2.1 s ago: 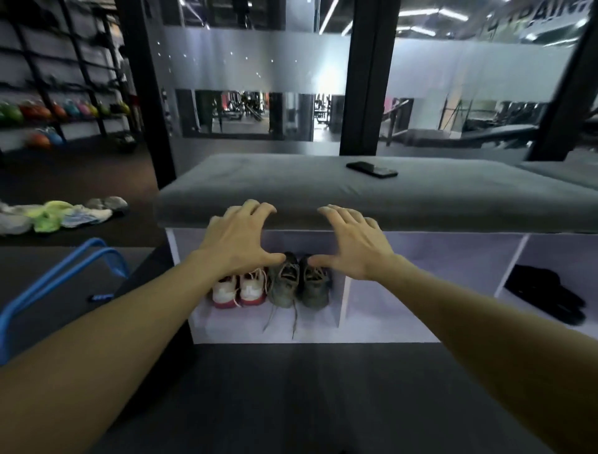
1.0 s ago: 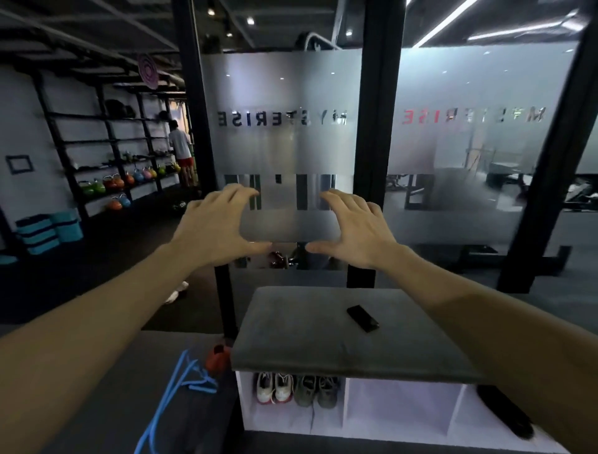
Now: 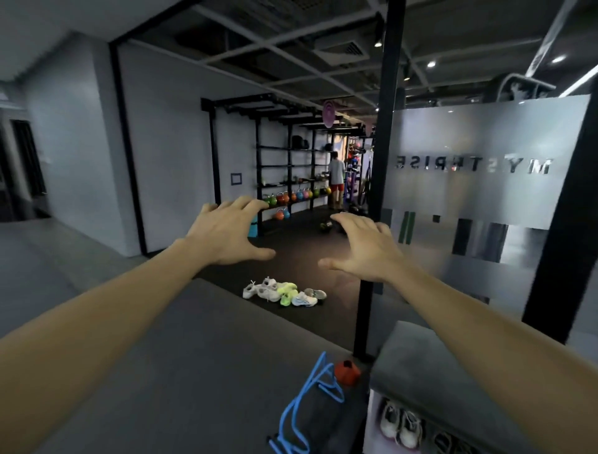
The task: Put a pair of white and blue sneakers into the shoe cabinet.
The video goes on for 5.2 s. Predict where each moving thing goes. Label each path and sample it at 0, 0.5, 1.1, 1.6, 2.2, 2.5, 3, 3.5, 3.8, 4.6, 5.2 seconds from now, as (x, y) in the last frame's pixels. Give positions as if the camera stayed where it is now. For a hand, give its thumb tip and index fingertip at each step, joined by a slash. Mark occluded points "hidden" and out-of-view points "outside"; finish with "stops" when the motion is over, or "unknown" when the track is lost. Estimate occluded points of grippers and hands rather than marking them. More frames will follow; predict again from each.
left hand: (277, 252)/(267, 201) (225, 232)/(224, 200) (238, 207)/(238, 189) (247, 198)/(251, 186) (276, 192)/(279, 183) (287, 194)/(289, 186) (299, 196)/(302, 191) (306, 211)/(308, 207) (307, 235)/(310, 233) (302, 292)/(303, 291) (293, 299)/(295, 299)
right hand: (318, 260)/(332, 211) (254, 230)/(271, 198) (256, 207)/(266, 189) (266, 199)/(275, 187) (291, 194)/(299, 184) (298, 195)/(305, 187) (307, 198)/(315, 192) (313, 211)/(320, 208) (318, 231)/(325, 230) (317, 286)/(323, 288) (314, 286)/(320, 292)

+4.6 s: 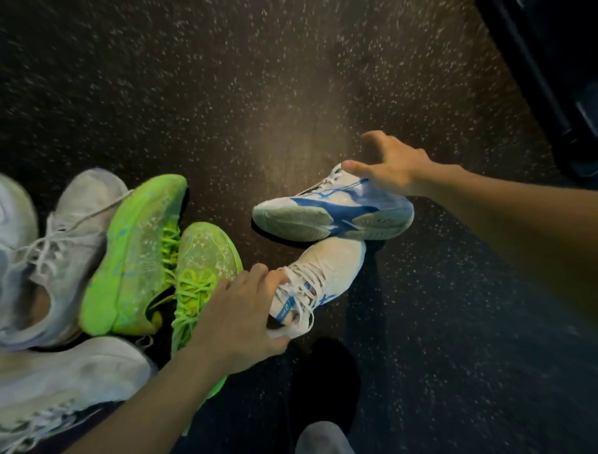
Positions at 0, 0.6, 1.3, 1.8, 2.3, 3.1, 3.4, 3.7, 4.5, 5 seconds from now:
white and blue sneaker: (311, 281) (302, 294) (275, 252) hidden hidden hidden hidden hidden hidden hidden
white and blue sneaker: (335, 210) (340, 217) (412, 215) hidden hidden hidden hidden hidden hidden hidden
left hand: (300, 331)/(285, 276) (249, 355)/(262, 346) (287, 342)/(282, 305) unknown
right hand: (341, 162)/(362, 139) (342, 205)/(371, 204) (402, 247)/(419, 213) unknown

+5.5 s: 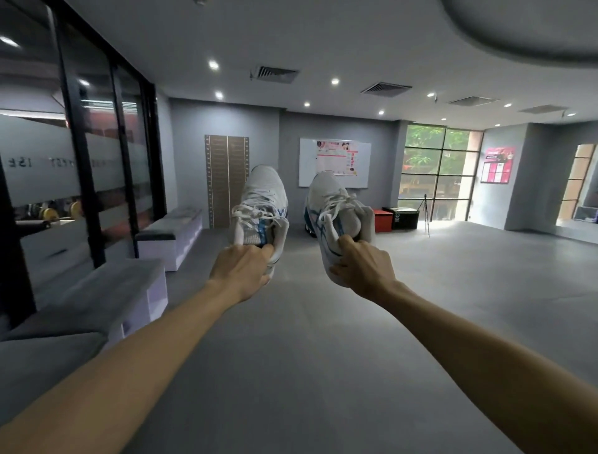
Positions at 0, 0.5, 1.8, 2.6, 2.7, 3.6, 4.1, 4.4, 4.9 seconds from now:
white and blue sneaker: (261, 213) (259, 191) (168, 186) (129, 209) (107, 223) (101, 364) (172, 376) (167, 378) (85, 424)
white and blue sneaker: (338, 217) (309, 194) (170, 193) (99, 213) (83, 224) (70, 361) (114, 399) (104, 414) outside
left hand: (275, 266)/(268, 254) (272, 217)/(267, 214) (154, 213)/(149, 208) (93, 246)/(83, 239) (77, 258)/(66, 252) (70, 403)/(60, 403) (119, 436)/(111, 437) (109, 450)/(100, 453) outside
right hand: (331, 259)/(345, 250) (306, 216)/(314, 212) (173, 210)/(176, 204) (103, 235)/(106, 228) (89, 246)/(89, 238) (80, 381)/(79, 372) (126, 414)/(124, 406) (117, 428)/(116, 421) outside

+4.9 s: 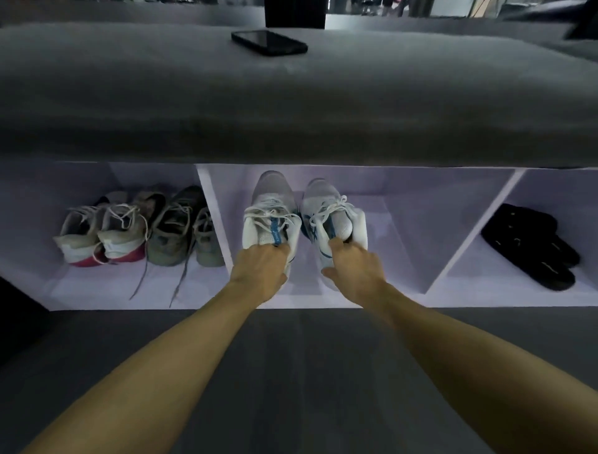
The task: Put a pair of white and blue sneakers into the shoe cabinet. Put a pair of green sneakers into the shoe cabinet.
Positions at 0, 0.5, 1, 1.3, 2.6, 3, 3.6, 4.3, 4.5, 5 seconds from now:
white and blue sneaker: (272, 218) (269, 215) (266, 229) stops
white and blue sneaker: (332, 222) (312, 216) (313, 225) stops
left hand: (282, 268)/(278, 253) (280, 241)/(279, 230) (290, 245)/(278, 212) (290, 244)/(274, 205) unknown
right hand: (324, 265)/(336, 252) (303, 240)/(311, 228) (297, 239)/(304, 204) (301, 238)/(312, 193) unknown

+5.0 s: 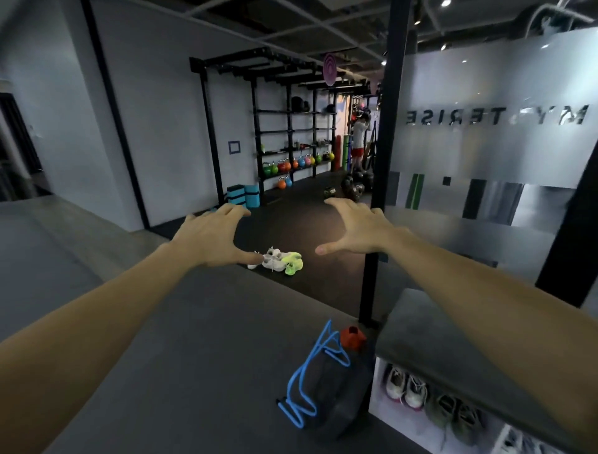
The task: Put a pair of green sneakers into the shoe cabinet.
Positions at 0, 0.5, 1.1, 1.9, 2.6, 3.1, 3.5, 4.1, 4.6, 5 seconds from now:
left hand: (266, 256)/(251, 209) (231, 222)/(229, 195) (231, 193)/(232, 176) (256, 177)/(258, 168) (282, 176)/(284, 169) (291, 186)/(295, 181) (296, 214)/(299, 210) (289, 255)/(292, 255) (286, 265)/(287, 266) (286, 258)/(288, 259)
right hand: (317, 250)/(327, 198) (265, 218)/(278, 190) (256, 195)/(268, 179) (271, 180)/(282, 172) (292, 176)/(301, 171) (299, 186)/(307, 183) (300, 215)/(307, 212) (294, 255)/(297, 255) (284, 263)/(289, 265) (291, 265)/(291, 265)

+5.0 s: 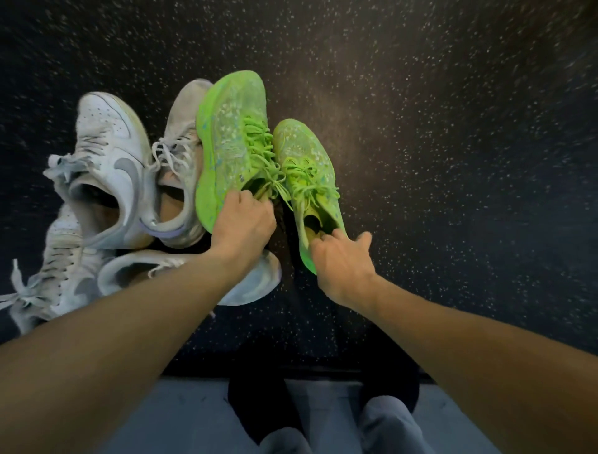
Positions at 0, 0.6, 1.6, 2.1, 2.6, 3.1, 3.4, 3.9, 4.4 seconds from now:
neon green sneaker: (235, 150) outside hidden hidden hidden hidden hidden hidden hidden
neon green sneaker: (308, 190) outside hidden hidden hidden hidden hidden hidden hidden
left hand: (249, 218)/(258, 205) outside unknown
right hand: (326, 266)/(315, 251) outside unknown

